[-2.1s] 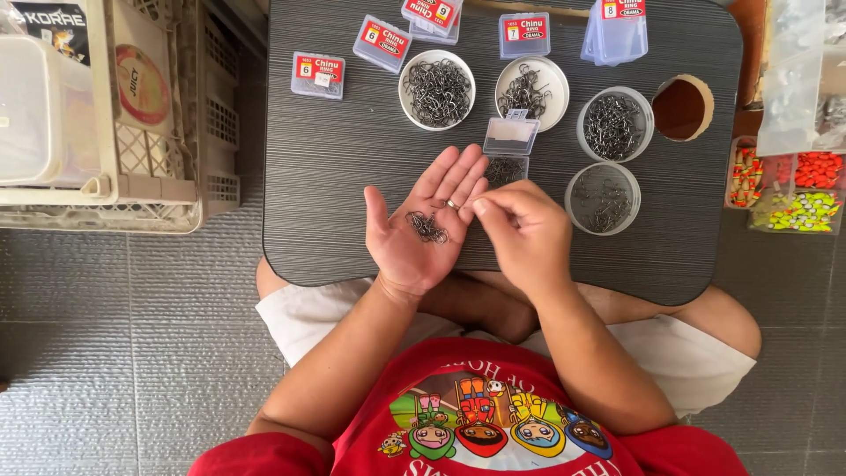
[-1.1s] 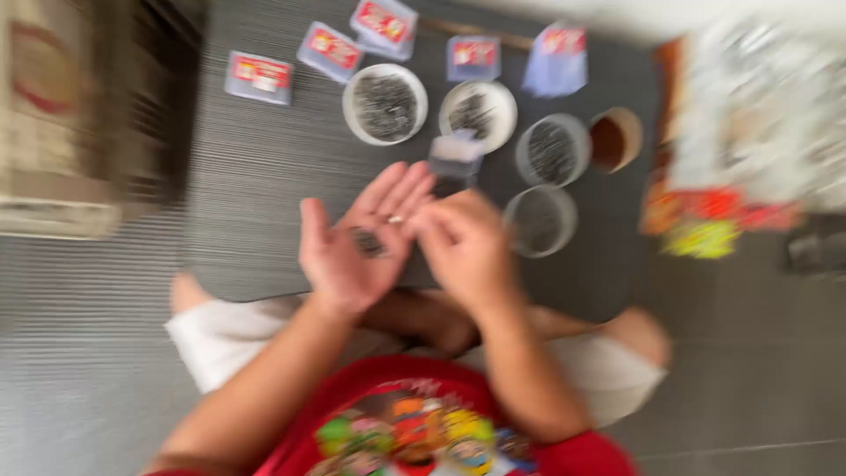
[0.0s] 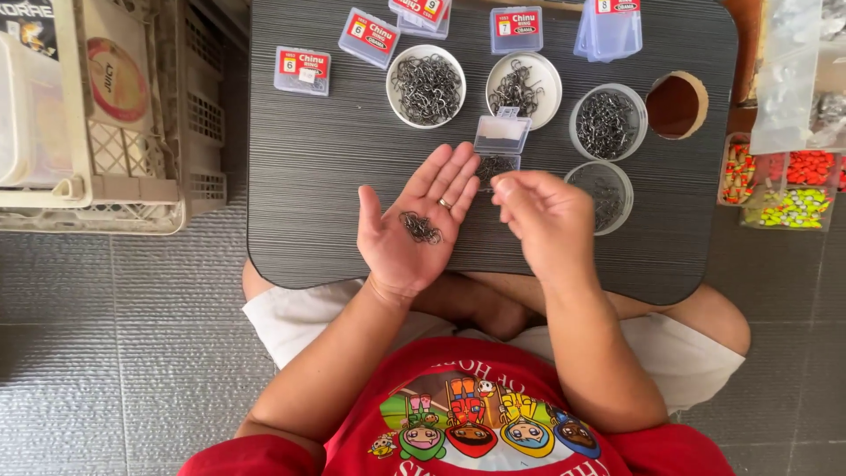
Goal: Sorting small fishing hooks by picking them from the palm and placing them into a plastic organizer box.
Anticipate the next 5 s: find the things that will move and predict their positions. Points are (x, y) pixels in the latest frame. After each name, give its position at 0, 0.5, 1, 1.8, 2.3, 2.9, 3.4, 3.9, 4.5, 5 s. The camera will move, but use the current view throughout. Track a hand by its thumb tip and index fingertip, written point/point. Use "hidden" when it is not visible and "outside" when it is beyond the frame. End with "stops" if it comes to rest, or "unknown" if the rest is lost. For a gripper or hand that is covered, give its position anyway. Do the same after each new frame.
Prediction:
right hand: (506, 189)/(498, 179) (529, 174)/(524, 164) (441, 237)/(442, 228) (496, 196)/(494, 190) (529, 179)/(528, 174) (498, 154)/(503, 153) (478, 201)/(470, 194) (438, 231)/(435, 219) (447, 224)/(445, 224) (448, 221)/(444, 219)

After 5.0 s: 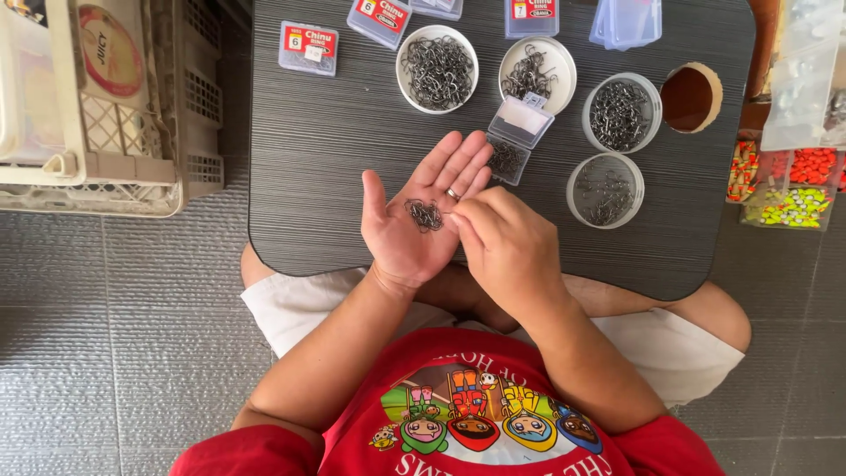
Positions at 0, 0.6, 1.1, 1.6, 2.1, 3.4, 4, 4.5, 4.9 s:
right hand: (460, 213)/(455, 211) (541, 177)/(534, 168) (512, 182)/(511, 171) (439, 206)/(434, 194) (469, 203)/(465, 200) (427, 203)/(424, 198) (437, 205)/(435, 203) (457, 206)/(458, 210) (464, 210)/(460, 210)

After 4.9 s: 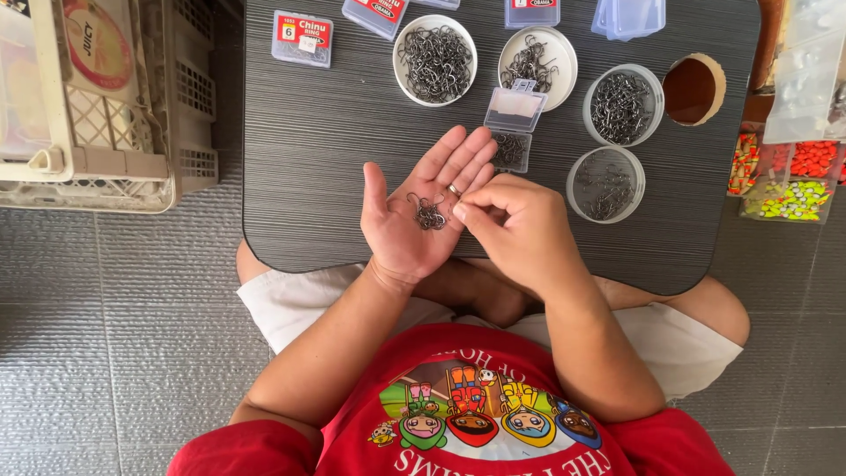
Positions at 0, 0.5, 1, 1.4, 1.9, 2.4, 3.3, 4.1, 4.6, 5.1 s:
single black fishing hook: (449, 205) (451, 209) (460, 202) (452, 214) (490, 176) (528, 156) hidden hidden hidden hidden
right hand: (463, 204)/(459, 204) (463, 206)/(458, 207) (475, 209)/(468, 208) (463, 210)/(458, 210) (499, 183)/(490, 182) (539, 162)/(537, 154) (465, 210)/(454, 205) (518, 164)/(519, 149) (445, 201)/(444, 198) (513, 178)/(508, 176)

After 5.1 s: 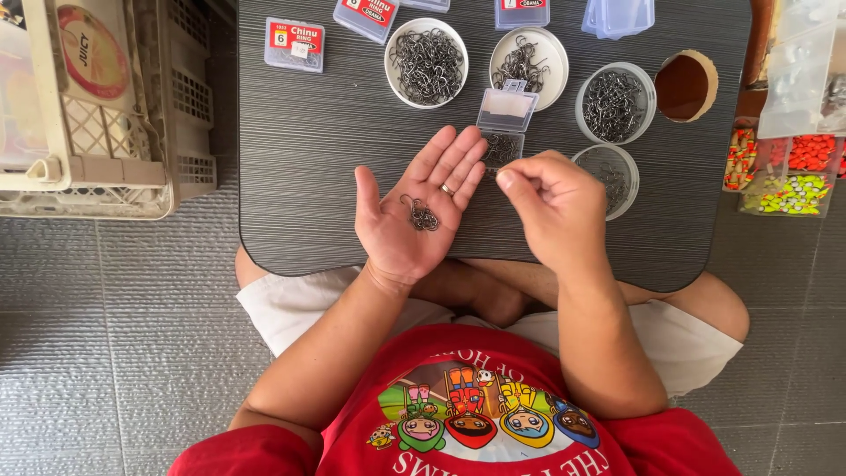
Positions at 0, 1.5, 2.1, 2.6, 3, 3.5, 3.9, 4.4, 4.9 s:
single black fishing hook: hidden hidden hidden hidden hidden hidden (439, 199) (442, 193) (458, 181)
left hand: (346, 174)/(451, 128) (367, 163)/(461, 134) (354, 169)/(460, 131) (352, 172)/(456, 131) (357, 171)/(461, 134) (351, 173)/(454, 132) stops
right hand: (505, 175)/(500, 173) (418, 203)/(414, 200) (527, 164)/(535, 142) (524, 153)/(526, 139) (440, 212)/(430, 202) (436, 215)/(433, 212) (456, 197)/(452, 195) (459, 191)/(452, 187) (476, 178)/(471, 181)

